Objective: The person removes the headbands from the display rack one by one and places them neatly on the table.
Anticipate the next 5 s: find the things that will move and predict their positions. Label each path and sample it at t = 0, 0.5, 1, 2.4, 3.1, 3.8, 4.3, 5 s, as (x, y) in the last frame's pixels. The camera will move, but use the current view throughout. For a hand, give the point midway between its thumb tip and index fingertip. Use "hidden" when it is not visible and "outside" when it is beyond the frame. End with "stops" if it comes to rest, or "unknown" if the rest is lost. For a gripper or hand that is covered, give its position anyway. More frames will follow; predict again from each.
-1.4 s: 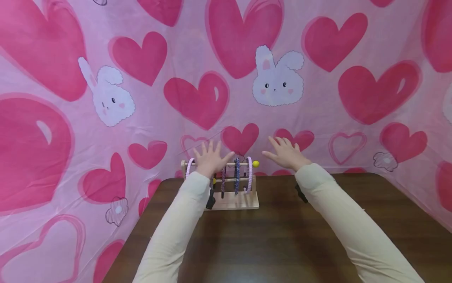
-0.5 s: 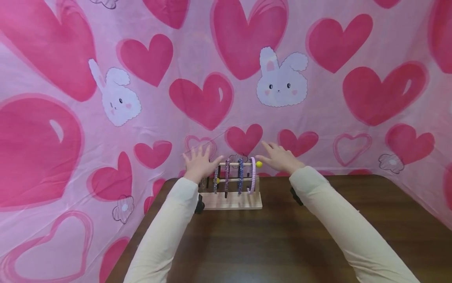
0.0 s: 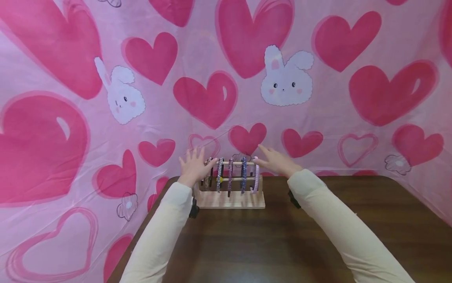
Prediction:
light pink headband: (257, 175) (257, 175) (257, 175) (257, 175) (259, 173) (260, 171) (263, 169) (272, 165)
left hand: (209, 153) (202, 156) (195, 167) (192, 199) (196, 202) stops
right hand: (257, 153) (254, 156) (252, 158) (251, 163) (255, 164) (255, 158) (258, 154) (269, 149)

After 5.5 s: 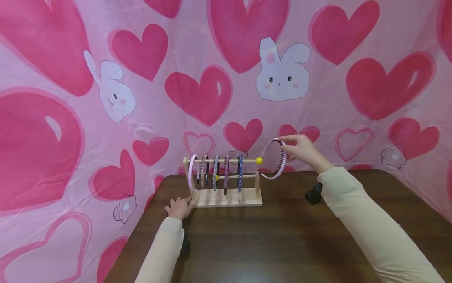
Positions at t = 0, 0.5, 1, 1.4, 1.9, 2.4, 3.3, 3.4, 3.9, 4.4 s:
light pink headband: (282, 161) (294, 166) (299, 174) (298, 179) (296, 184) (294, 191) (285, 198) (286, 199) (285, 202) (285, 203)
right hand: (281, 144) (296, 150) (304, 159) (302, 167) (302, 172) (302, 182) (299, 197) stops

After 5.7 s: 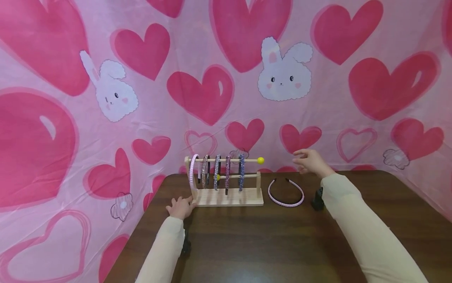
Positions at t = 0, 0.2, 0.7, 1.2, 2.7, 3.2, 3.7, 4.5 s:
blue beaded headband: (242, 171) (242, 171) (242, 171) (242, 171) (242, 173) (244, 173) (248, 168) (257, 160)
right hand: (294, 158) (288, 152) (272, 147) (258, 148) (237, 162) (237, 163) (245, 157) (256, 149)

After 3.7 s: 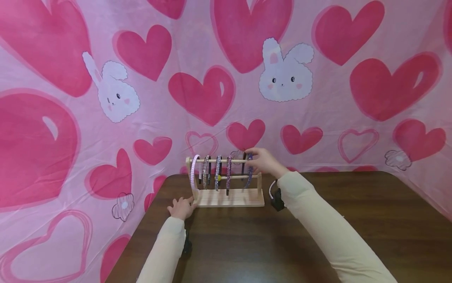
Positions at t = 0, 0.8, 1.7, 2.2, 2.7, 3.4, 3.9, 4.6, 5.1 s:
blue beaded headband: (249, 169) (258, 160) (276, 155) (291, 157) (305, 161) (317, 169) (323, 178) (327, 187) (327, 193)
right hand: (246, 158) (257, 149) (277, 142) (292, 144) (309, 148) (323, 158) (330, 165) (338, 175) (343, 185)

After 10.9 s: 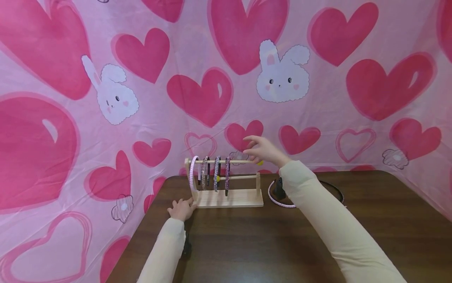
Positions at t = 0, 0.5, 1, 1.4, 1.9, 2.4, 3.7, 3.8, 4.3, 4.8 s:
purple beaded headband: (227, 175) (227, 175) (227, 175) (228, 177) (229, 175) (231, 171) (252, 153) (254, 152) (265, 149) (279, 149)
right hand: (243, 146) (234, 153) (228, 159) (223, 163) (223, 163) (228, 161) (252, 143) (254, 142) (267, 139) (283, 137)

